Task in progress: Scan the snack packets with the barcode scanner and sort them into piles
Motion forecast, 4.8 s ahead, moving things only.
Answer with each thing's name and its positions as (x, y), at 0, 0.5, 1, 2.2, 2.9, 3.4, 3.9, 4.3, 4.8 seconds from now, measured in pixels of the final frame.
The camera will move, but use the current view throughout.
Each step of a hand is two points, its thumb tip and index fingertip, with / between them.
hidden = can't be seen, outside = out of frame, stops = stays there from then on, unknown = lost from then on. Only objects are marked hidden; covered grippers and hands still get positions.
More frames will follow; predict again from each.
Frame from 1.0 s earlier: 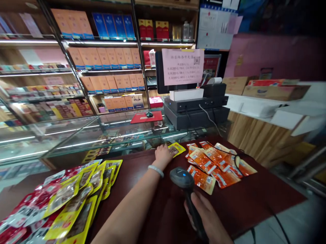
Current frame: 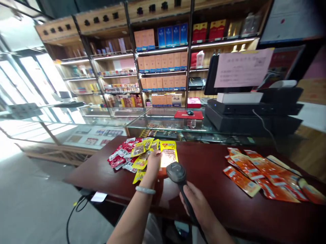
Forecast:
black barcode scanner: (180, 182) (161, 177) (194, 180) (240, 164) (209, 149) (213, 151) (251, 165) (272, 186) (249, 179)
yellow snack packet: (168, 154) (144, 150) stops
orange snack packet: (241, 181) (241, 181) (241, 181) (204, 148) (194, 147) (174, 146) stops
orange snack packet: hidden hidden hidden hidden hidden hidden hidden (247, 158) (223, 160)
left hand: (163, 154)/(162, 155) (140, 149)/(139, 152) (160, 146)/(155, 142) (204, 153)/(200, 149) (194, 151)/(192, 149) (175, 146)/(169, 139) (238, 165)/(229, 163) (239, 163)/(227, 153) (216, 164)/(208, 151)
right hand: (183, 184)/(180, 192) (163, 177)/(163, 186) (198, 183)/(195, 191) (246, 167)/(243, 175) (213, 148)/(211, 155) (219, 150)/(212, 154) (258, 164)/(248, 170) (281, 188)/(269, 194) (255, 180)/(251, 191)

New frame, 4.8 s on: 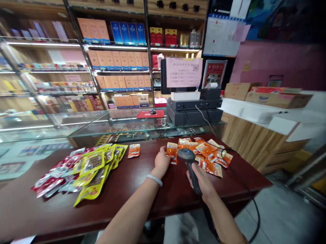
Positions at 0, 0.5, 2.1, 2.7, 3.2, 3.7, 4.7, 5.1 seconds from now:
black barcode scanner: (189, 163) (150, 161) (152, 166) (169, 163) (193, 162) (185, 185) (154, 191) (177, 185)
orange snack packet: (172, 152) (140, 160) (125, 159) stops
orange snack packet: hidden hidden (145, 159) (135, 155) stops
orange snack packet: hidden hidden hidden (180, 144) (179, 144) (170, 175) (136, 181) (135, 165)
left hand: (172, 157)/(166, 147) (144, 161)/(136, 154) (146, 167)/(145, 169) (152, 162)/(149, 156) (187, 157)/(189, 148) (169, 179)/(170, 176) (132, 181)/(130, 180) (141, 169)/(133, 162)
right hand: (192, 163)/(191, 173) (153, 159)/(151, 166) (155, 164)/(154, 175) (172, 162)/(170, 171) (196, 161)/(193, 169) (188, 186)/(184, 189) (156, 193)/(154, 201) (180, 186)/(175, 190)

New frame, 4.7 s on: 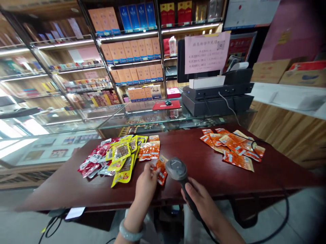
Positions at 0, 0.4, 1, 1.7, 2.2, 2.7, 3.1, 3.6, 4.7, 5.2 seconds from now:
black barcode scanner: (181, 180) (204, 175) (266, 184) (222, 180) (176, 173) (206, 166) (248, 169) (248, 173) (187, 172) (190, 164)
orange snack packet: (160, 169) (159, 155) stops
orange snack packet: (238, 161) (238, 161) (236, 156) (197, 161) (149, 152) (141, 158) stops
orange snack packet: hidden hidden hidden hidden hidden hidden (228, 138) hidden (165, 160) (153, 167)
left hand: (156, 169)/(154, 168) (164, 159)/(156, 151) (230, 155)/(232, 148) (196, 169)/(191, 161) (153, 162)/(144, 156) (189, 160)/(187, 147) (240, 157)/(239, 146) unknown
right hand: (185, 182)/(182, 189) (209, 177)/(202, 181) (275, 187)/(258, 185) (230, 184)/(219, 181) (180, 174)/(178, 182) (211, 168)/(205, 172) (255, 172)/(245, 173) (257, 175)/(245, 176) (191, 173)/(188, 181) (194, 165)/(191, 172)

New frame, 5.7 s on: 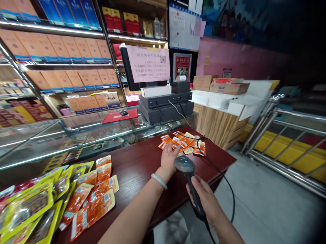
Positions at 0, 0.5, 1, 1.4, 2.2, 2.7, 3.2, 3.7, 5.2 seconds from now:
black barcode scanner: (188, 176) (186, 179) (184, 184) (181, 184) (134, 203) (181, 185) (180, 189) (143, 208) (157, 198)
orange snack packet: (166, 144) (157, 159) (163, 164) (163, 165) (89, 186) (83, 189) (83, 189) (83, 189) hidden
orange snack packet: hidden (173, 170) (168, 180) (168, 180) (168, 180) (168, 180) (153, 166) (121, 174) (94, 181)
orange snack packet: hidden (172, 156) (152, 178) (152, 178) (152, 178) (152, 178) (152, 178) (152, 178) (140, 180)
left hand: (180, 156)/(179, 146) (170, 166)/(173, 161) (167, 161)/(162, 155) (164, 167)/(159, 160) (94, 191)/(81, 188) (171, 181)/(161, 178) (148, 170)/(149, 171) (109, 184)/(111, 184) (136, 186)/(133, 184)
right hand: (191, 176)/(188, 179) (190, 179)/(186, 184) (188, 186)/(186, 195) (185, 185)/(183, 194) (136, 203)/(137, 211) (184, 187)/(181, 193) (184, 193)/(180, 196) (145, 211)/(145, 220) (160, 201)/(158, 203)

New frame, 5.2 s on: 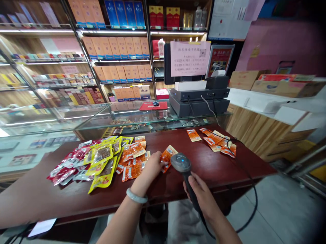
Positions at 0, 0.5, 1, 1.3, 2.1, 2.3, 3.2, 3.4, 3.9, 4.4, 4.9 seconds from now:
black barcode scanner: (185, 173) (156, 168) (171, 151) (201, 150) (206, 165) (205, 164) (192, 159) (195, 159) (230, 160) (219, 160) (182, 160)
orange snack packet: (168, 158) (142, 151) (131, 151) stops
orange snack packet: (194, 135) (194, 135) (194, 135) (194, 134) (189, 145) (189, 146) (154, 143) (148, 145) (150, 152) stops
orange snack packet: hidden hidden hidden hidden hidden hidden (218, 142) (218, 142) (214, 138) (198, 142) (165, 151)
left hand: (164, 162)/(162, 160) (141, 159)/(139, 157) (156, 146)/(155, 139) (192, 140)/(192, 133) (185, 146)/(188, 137) (187, 147)/(187, 140) (156, 147)/(148, 144) (154, 141)/(143, 134) (212, 139)/(206, 135) (193, 147)/(189, 144) (166, 156)/(163, 156)
right hand: (189, 174)/(184, 177) (158, 167)/(160, 177) (174, 149)/(173, 158) (204, 149)/(202, 159) (210, 164)/(207, 174) (210, 163)/(207, 173) (198, 159)/(194, 167) (201, 159)/(196, 168) (235, 161)/(228, 170) (224, 161)/(218, 168) (188, 159)/(186, 170)

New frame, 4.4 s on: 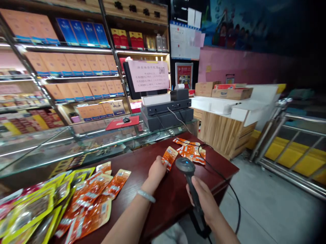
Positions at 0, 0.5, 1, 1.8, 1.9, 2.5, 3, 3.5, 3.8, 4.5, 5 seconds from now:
black barcode scanner: (188, 176) (146, 191) (169, 185) (192, 166) (193, 165) (202, 170) (185, 181) (173, 192) (162, 199) (148, 214) (173, 204)
orange snack packet: (169, 158) (133, 179) (122, 178) (118, 181) (118, 181) (118, 181) (118, 181) (118, 181) (118, 181) hidden hidden
orange snack packet: (182, 142) (182, 142) (182, 142) (179, 141) (180, 140) (178, 145) (151, 163) (146, 173) (143, 180) (115, 185) (115, 185)
orange snack packet: hidden hidden hidden hidden hidden hidden (177, 178) (147, 206) (147, 206) (147, 206) (154, 191)
orange snack packet: hidden hidden hidden hidden hidden (195, 144) (171, 160) (164, 166) stops
orange snack packet: hidden hidden hidden hidden hidden (195, 162) (173, 189) (144, 221) stops
left hand: (166, 163)/(163, 161) (134, 186)/(131, 186) (121, 176)/(111, 170) (188, 148)/(184, 143) (186, 150)/(184, 145) (201, 156)/(198, 146) (175, 175)/(174, 163) unknown
right hand: (192, 176)/(190, 185) (151, 189)/(152, 202) (174, 185)/(172, 197) (196, 166)/(192, 172) (196, 166)/(192, 173) (207, 170)/(201, 173) (190, 182)/(186, 189) (177, 192)/(176, 204) (165, 200)/(166, 210) (152, 216)/(152, 225) (176, 206)/(173, 208)

